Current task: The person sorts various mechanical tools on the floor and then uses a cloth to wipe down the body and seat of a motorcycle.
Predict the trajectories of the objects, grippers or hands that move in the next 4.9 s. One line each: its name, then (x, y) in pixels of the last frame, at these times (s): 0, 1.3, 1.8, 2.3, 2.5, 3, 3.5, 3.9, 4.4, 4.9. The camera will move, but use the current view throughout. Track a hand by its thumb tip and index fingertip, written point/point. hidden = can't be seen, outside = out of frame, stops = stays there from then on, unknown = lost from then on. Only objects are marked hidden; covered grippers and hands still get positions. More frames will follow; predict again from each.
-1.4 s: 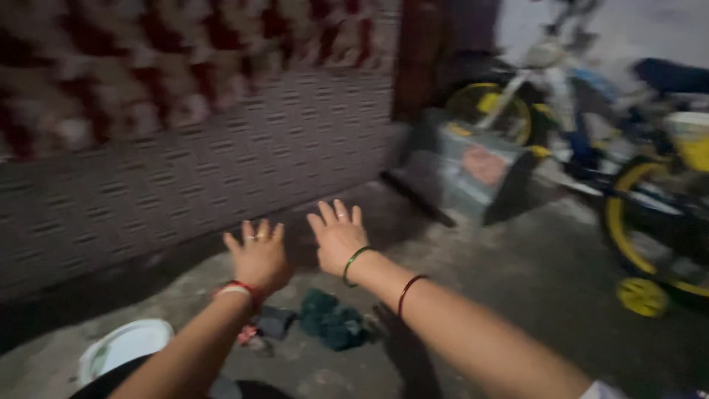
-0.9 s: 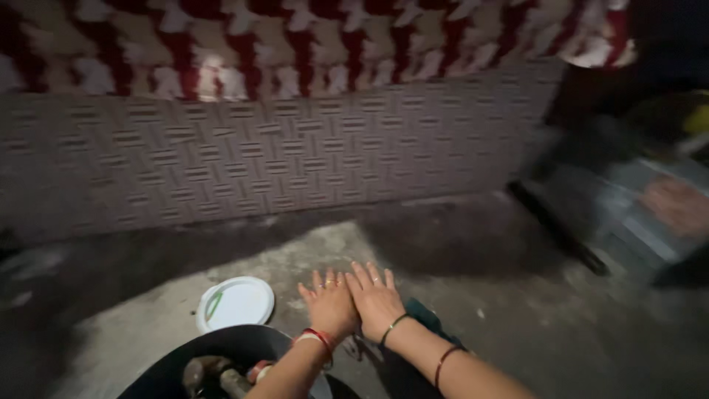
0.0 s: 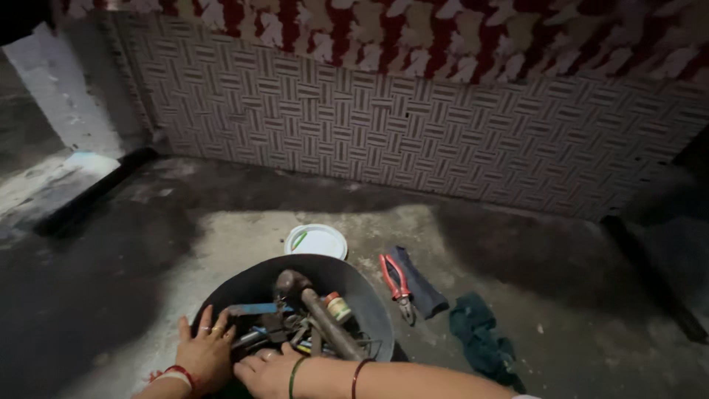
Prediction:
gray plastic tub: (297, 327) (258, 303) (211, 303) (202, 294) (205, 290) (178, 296) (148, 302) (145, 310) (135, 256) (217, 209)
left hand: (231, 364)/(231, 328) (209, 302)/(208, 311) (170, 328)/(176, 339) (143, 259)/(162, 275) (154, 253)/(155, 273) (95, 269)/(85, 299) (49, 335)/(61, 351) (47, 347)/(55, 368) (47, 287)/(48, 312) (181, 189)/(171, 191)
right hand: (255, 390)/(240, 370) (253, 284)/(246, 267) (173, 323)/(145, 322) (155, 297)/(151, 254) (183, 273)/(202, 224) (218, 249)/(248, 252) (95, 313)/(115, 278) (212, 277)/(245, 256) (210, 236)/(255, 213) (296, 239)/(300, 251)

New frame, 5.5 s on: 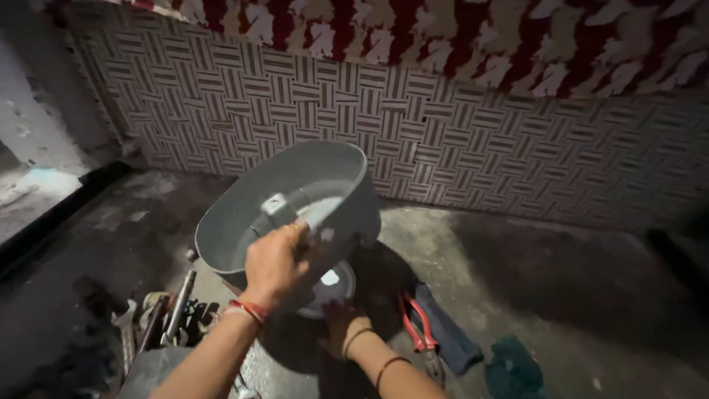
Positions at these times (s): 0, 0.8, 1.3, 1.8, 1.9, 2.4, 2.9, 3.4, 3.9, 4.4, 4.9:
gray plastic tub: (290, 219) (400, 256) (415, 267) (428, 296) (423, 322) (423, 322) (423, 322) (423, 322) (423, 322) (400, 289) (326, 247)
white round lid: (326, 288) (453, 341) (440, 370) (445, 396) (451, 396) outside stops
dark green cloth: (514, 369) (514, 369) (514, 369) (514, 369) (514, 369) (514, 369) outside (516, 372) (424, 317) (375, 330) (372, 261)
left hand: (315, 253)/(307, 227) (392, 296)/(396, 288) (391, 306)/(396, 300) (356, 320)/(369, 285) (367, 327)/(379, 287) (439, 393)/(450, 363) (477, 397)/(469, 380) (488, 354)/(478, 310) (412, 310)/(401, 261) (333, 306)/(333, 276) (316, 226)/(273, 195)
right hand: (320, 342)/(327, 303) (427, 383)/(440, 375) outside/(447, 398) (418, 361)/(423, 350) (426, 358)/(429, 346) (462, 378)/(467, 367) outside (488, 322)/(484, 324) (413, 280)/(409, 270) (373, 326)/(364, 295) (384, 217)/(379, 219)

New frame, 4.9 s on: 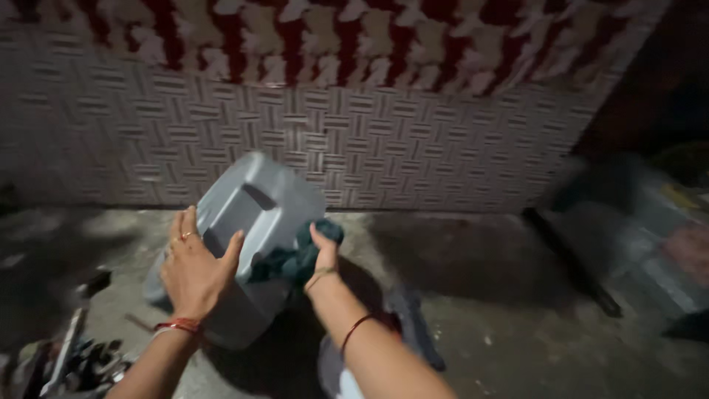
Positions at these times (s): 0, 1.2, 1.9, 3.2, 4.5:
gray plastic tub: (241, 246) (320, 290) (330, 324) (354, 277) (354, 277)
dark green cloth: (297, 259) (291, 320) (254, 347) (204, 397) (339, 394)
left hand: (239, 237)/(189, 212) (253, 319)/(236, 305) (202, 387)/(177, 360) outside/(111, 389) outside/(79, 397)
right hand: (312, 222)/(307, 225) (303, 329)/(289, 306) (267, 362)/(260, 325) (187, 358)/(195, 324) outside/(113, 387)

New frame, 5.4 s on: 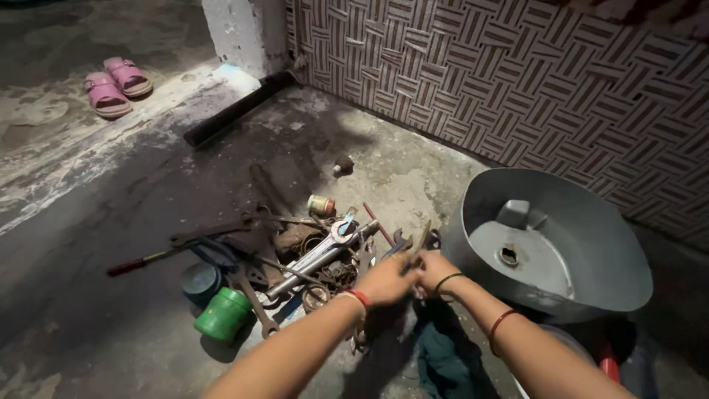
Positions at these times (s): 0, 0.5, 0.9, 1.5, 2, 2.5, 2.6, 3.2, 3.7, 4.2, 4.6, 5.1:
large silver wrench: (316, 255) (326, 246) (324, 273) (322, 326) (343, 307) stops
rusty hammer: (277, 211) (277, 211) (277, 211) (277, 211) (252, 228) (266, 217) (266, 217) (266, 217) (291, 240) (320, 263) (320, 263) (336, 234)
small jar with red lid: (321, 206) (321, 206) (321, 206) (321, 206) (321, 206) (321, 206) (321, 206) (321, 206) (321, 206) (321, 206) (321, 206) (358, 236)
small dark round bottle: (342, 166) (342, 166) (342, 166) (342, 166) (342, 166) (342, 166) (342, 166) (342, 166) (342, 166) (349, 182) (349, 191) hidden
long silver socket wrench: (327, 255) (342, 233) (360, 246) stops
long rod with dark red handle: (155, 257) (155, 257) (155, 257) (155, 257) (155, 257) (155, 257) (155, 257) (155, 252) (211, 232) (228, 228) (244, 220) (171, 216)
left hand: (419, 273)/(415, 255) (304, 262)/(275, 232) (337, 286)/(311, 253) (349, 364)/(341, 330) (273, 289)/(261, 252) (253, 317)/(250, 305) (270, 303)/(262, 304) (238, 255)/(211, 230) (291, 265)/(282, 252) (270, 227)/(255, 226) (290, 221)/(260, 220) (347, 243)/(330, 212)
right hand: (413, 273)/(414, 264) (308, 278)/(305, 238) (329, 288)/(327, 245) (351, 326)/(344, 295) (301, 262)/(303, 230) (277, 310)/(284, 285) (275, 297)/(282, 278) (269, 247)/(286, 207) (311, 272)/(324, 239) (338, 192)/(345, 181) (334, 197)/(338, 187) (353, 235)/(365, 230)

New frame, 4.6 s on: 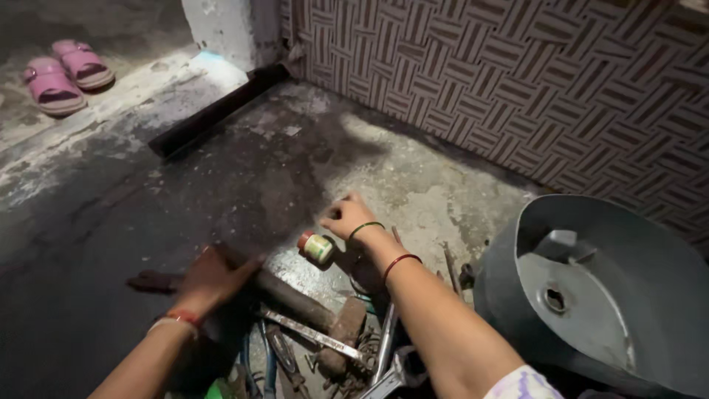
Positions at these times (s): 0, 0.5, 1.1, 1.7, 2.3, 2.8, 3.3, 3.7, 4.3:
rusty hammer: (301, 308) (320, 279) (253, 314) stops
small jar with red lid: (316, 247) (354, 293) (325, 310) hidden hidden hidden hidden outside outside
small dark round bottle: (338, 216) hidden hidden hidden hidden hidden hidden (345, 335) (345, 335)
long rod with dark red handle: (177, 286) outside stops
left hand: (258, 262)/(216, 256) (335, 290)/(313, 245) (307, 355)/(286, 284) (416, 375)/(399, 265) (551, 348)/(518, 203) unknown
right hand: (319, 224)/(323, 209) (345, 284)/(359, 273) (312, 341)/(323, 277) outside/(406, 308) outside/(620, 350) unknown

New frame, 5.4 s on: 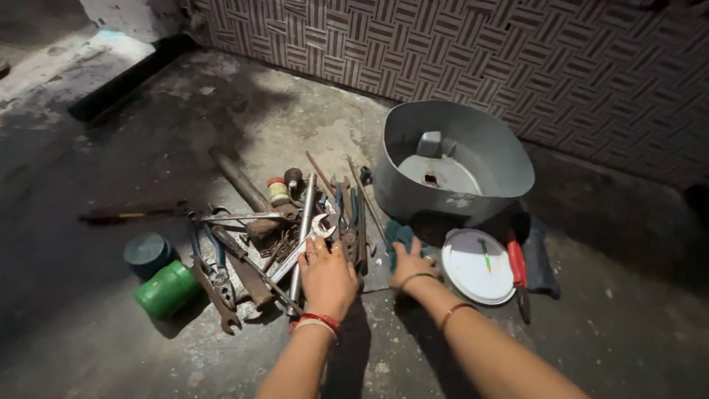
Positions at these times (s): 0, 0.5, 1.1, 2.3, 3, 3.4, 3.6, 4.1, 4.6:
dark green cloth: (401, 242) (396, 256) (382, 245) (75, 141) (37, 0) hidden hidden outside outside
large silver wrench: (301, 247) (325, 251) (303, 241) (64, 102) (11, 103) outside (43, 105) (22, 115) (62, 102)
left hand: (347, 265)/(336, 243) (316, 268)/(310, 258) (300, 226)/(310, 227) (51, 122)/(66, 127) outside/(46, 55) outside/(48, 42) outside/(94, 81) outside/(86, 86) outside/(135, 98)
right hand: (392, 283)/(396, 244) (394, 229)/(398, 220) (387, 214)/(389, 202) outside outside outside outside outside (103, 16)/outside

